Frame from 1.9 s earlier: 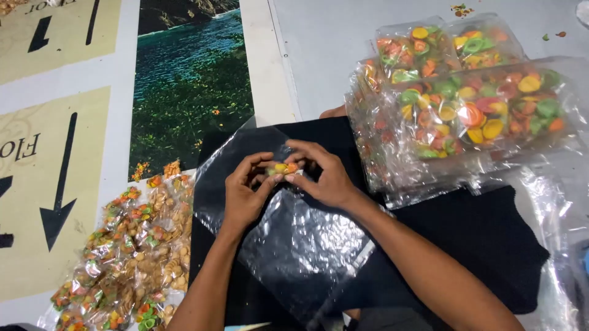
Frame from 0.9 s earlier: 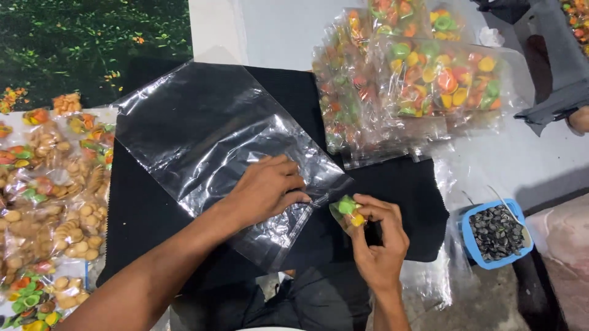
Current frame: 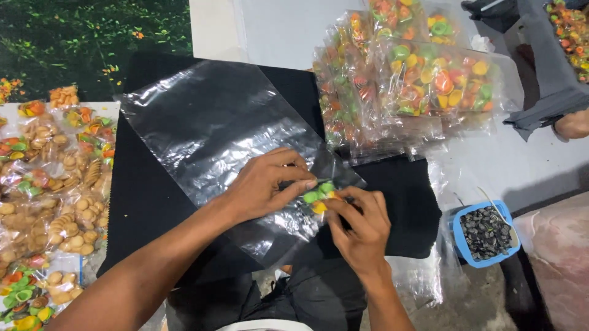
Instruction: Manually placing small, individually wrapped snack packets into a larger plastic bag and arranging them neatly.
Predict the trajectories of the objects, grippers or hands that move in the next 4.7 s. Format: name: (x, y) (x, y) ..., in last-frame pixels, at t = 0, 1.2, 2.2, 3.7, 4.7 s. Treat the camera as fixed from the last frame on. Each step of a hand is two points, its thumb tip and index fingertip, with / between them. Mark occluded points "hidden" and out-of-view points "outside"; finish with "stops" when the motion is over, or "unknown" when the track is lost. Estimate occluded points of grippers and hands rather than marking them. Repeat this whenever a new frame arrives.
large clear plastic bag: (237, 158) (236, 157) (274, 190) stops
small snack packet, mostly green and yellow: (320, 197) (271, 114) (286, 127) (271, 97) (267, 87)
left hand: (309, 184)/(312, 184) (278, 144)/(267, 99) (284, 150)/(270, 105) (275, 141)/(256, 100) (269, 144)/(258, 112)
right hand: (328, 210)/(325, 201) (270, 167)/(271, 131) (283, 178)/(289, 143) (272, 143)/(266, 116) (269, 144)/(264, 104)

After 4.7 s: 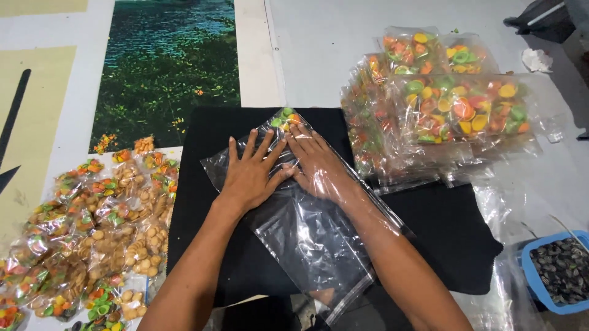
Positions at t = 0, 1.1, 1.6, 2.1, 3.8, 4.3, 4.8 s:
large clear plastic bag: (302, 210) (298, 212) (315, 197) (316, 200) hidden (290, 195) (313, 218)
small snack packet, orange, yellow and green: (91, 166) (91, 166) (91, 166) (91, 166) (85, 153) (159, 129) (307, 190)
left hand: (292, 170)/(283, 142) (286, 167)/(276, 134) (293, 159)/(273, 124) (292, 159)/(276, 125) (68, 157)/(71, 158) (141, 115)/(141, 110) (302, 180)/(319, 144)
right hand: (294, 170)/(288, 135) (334, 233)/(323, 195) unknown

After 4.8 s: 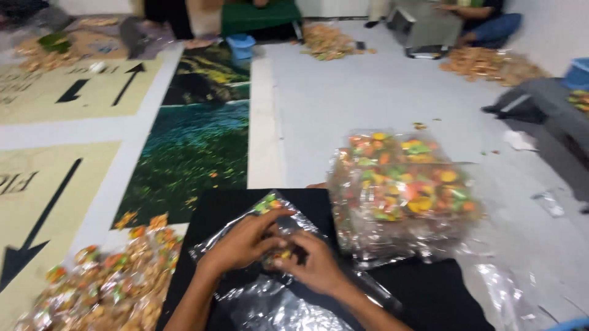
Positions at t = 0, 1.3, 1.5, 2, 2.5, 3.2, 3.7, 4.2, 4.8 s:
large clear plastic bag: (290, 280) (290, 280) (290, 280) (290, 280) (290, 280) (285, 272) (281, 265) (280, 269) (288, 277)
small snack packet, orange, yellow and green: (282, 252) (288, 215) (285, 219) (282, 227) (288, 226) (355, 299) (381, 322) outside outside
left hand: (279, 243)/(294, 213) (289, 232)/(282, 227) (289, 232)/(276, 198) (286, 226)/(285, 212) (283, 222)/(281, 210) (273, 229)/(255, 198) (280, 231)/(259, 194) (340, 326)/(330, 307) (334, 323)/(336, 316)
right hand: (279, 263)/(280, 250) (294, 232)/(297, 228) (290, 237)/(295, 231) (294, 227)/(295, 215) (289, 235)/(290, 225) (368, 308)/(368, 282) (393, 329)/(396, 310) outside/(415, 330) outside

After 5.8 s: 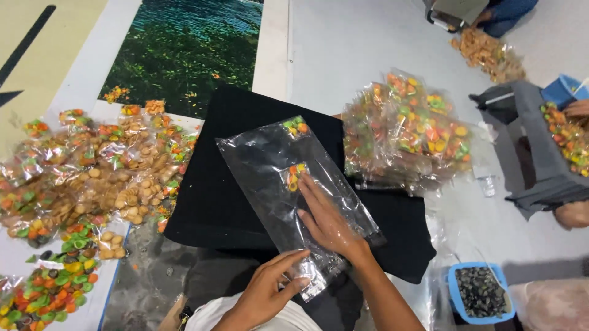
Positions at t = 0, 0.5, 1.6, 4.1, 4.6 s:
large clear plastic bag: (296, 200) (292, 200) (285, 201) (266, 195) (266, 195)
small snack packet, orange, yellow and green: (296, 177) (273, 147) (257, 132) stops
left hand: (305, 282)/(309, 255) (301, 279)/(306, 255) (295, 293)/(300, 257) (133, 134)/(132, 124) (125, 115)/(125, 112)
right hand: (301, 213)/(298, 181) (279, 177)/(273, 151) (255, 169)/(256, 143) unknown

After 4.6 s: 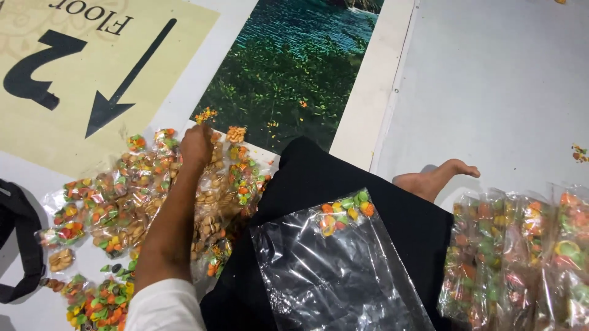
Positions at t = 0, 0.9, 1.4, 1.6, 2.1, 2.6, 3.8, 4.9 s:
small snack packet, mostly yellow and orange: (214, 138) outside outside outside outside outside outside outside
left hand: (207, 137)/(207, 134) outside/(440, 310) outside outside outside outside/(403, 312) outside/(400, 325) outside

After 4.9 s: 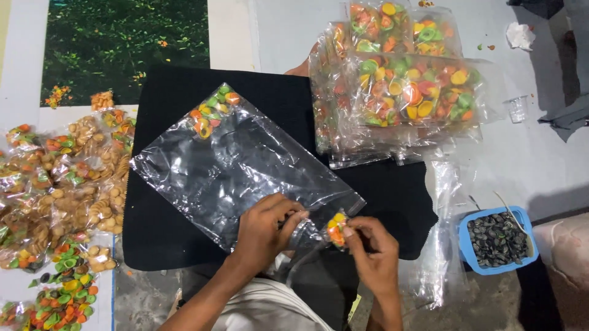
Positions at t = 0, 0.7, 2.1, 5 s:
large clear plastic bag: (247, 177) (268, 197) (263, 208) (242, 206)
small snack packet, mostly yellow and orange: (338, 230) (265, 190) (196, 153) (171, 166)
left hand: (304, 217)/(300, 214) (330, 234)/(329, 230) (222, 208)/(197, 172) (65, 131)/(74, 134)
right hand: (345, 235)/(346, 225) (289, 226)/(282, 203) (217, 196)/(200, 164) (383, 208)/(383, 196)

